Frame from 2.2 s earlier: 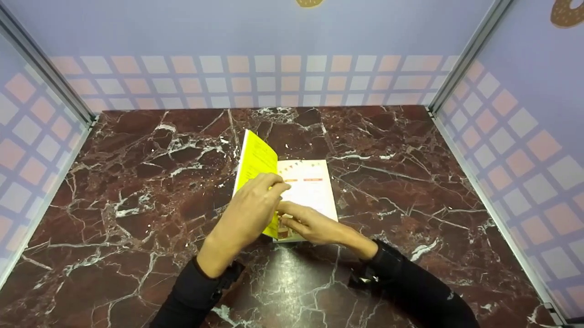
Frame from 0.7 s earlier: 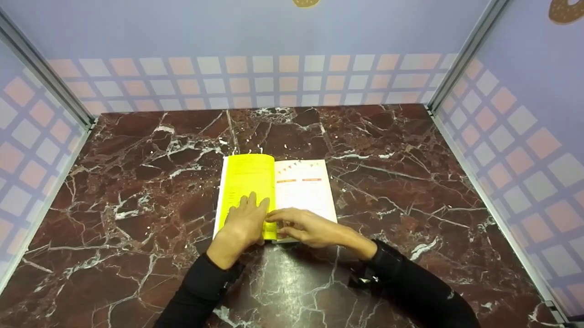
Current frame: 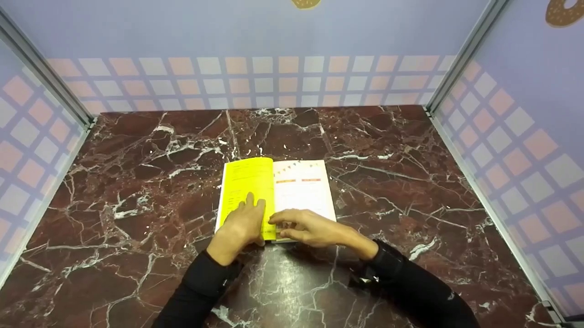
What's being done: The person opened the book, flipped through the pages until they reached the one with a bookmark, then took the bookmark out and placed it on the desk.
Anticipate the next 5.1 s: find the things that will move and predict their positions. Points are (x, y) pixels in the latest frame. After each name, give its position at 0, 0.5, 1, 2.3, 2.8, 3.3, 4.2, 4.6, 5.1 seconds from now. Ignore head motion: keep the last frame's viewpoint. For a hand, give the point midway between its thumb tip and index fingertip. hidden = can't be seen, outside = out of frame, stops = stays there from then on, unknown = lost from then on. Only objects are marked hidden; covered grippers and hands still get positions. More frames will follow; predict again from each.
right hand: (273, 224) (284, 217) (298, 219) (307, 231) (310, 233) (323, 227) (324, 220) (323, 224) (327, 212)

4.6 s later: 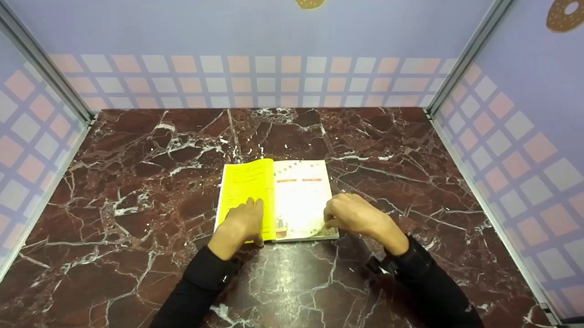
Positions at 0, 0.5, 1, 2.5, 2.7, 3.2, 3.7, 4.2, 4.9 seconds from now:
right hand: (323, 223) (328, 212) (326, 206) (320, 208) (319, 207) (321, 202) (307, 210) (302, 207) (294, 204)

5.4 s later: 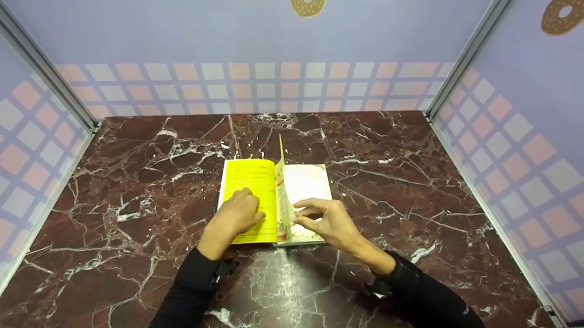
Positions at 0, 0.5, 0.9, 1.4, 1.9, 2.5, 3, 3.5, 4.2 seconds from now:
paperback book with yellow and white pages: (276, 202) (277, 201) (279, 199) (281, 198) (286, 199) (288, 199) (286, 199) stops
left hand: (254, 212) (256, 206) (260, 194) (264, 177) (286, 187) (279, 204) (268, 204) (261, 204) (262, 205)
right hand: (291, 211) (290, 212) (287, 206) (285, 206) (282, 206) (281, 208) (280, 206) (274, 222) (269, 229)

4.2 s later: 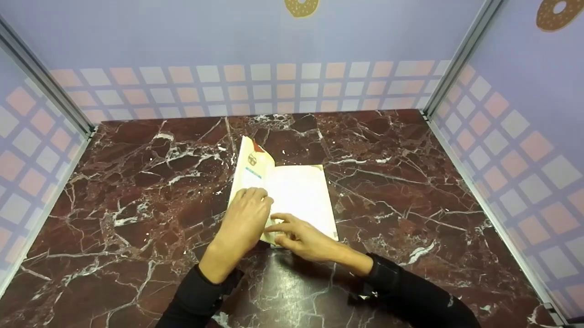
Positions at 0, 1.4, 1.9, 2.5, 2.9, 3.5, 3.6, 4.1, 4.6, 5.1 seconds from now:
left hand: (259, 207) (262, 225) stops
right hand: (267, 231) (270, 241) (274, 238) (284, 233) (291, 236) (304, 233) (309, 235) (325, 226) (334, 228) (337, 224)

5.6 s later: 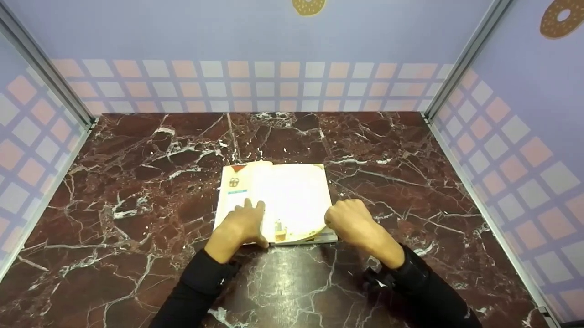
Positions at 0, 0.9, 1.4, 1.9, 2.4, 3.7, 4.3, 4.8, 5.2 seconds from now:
left hand: (261, 226) (261, 226) (261, 227) (261, 227) (261, 227) (260, 226) (259, 221) (255, 219) (254, 215)
right hand: (336, 219) (329, 219) (318, 220) (314, 216) (310, 210) (319, 210) (310, 208) (295, 201) (290, 202)

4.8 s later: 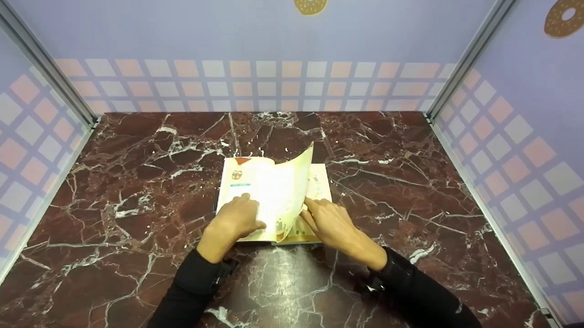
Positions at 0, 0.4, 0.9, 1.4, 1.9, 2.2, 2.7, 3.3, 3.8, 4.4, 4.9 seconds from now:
left hand: (256, 219) (255, 215) (254, 212) (252, 210) (245, 198) (251, 191) (248, 183) (270, 189) (273, 210) (261, 212) (261, 222)
right hand: (296, 201) (291, 202) (287, 211) (279, 214) (276, 217) (274, 218) (273, 220) (270, 224) (270, 226) (269, 229) (269, 232)

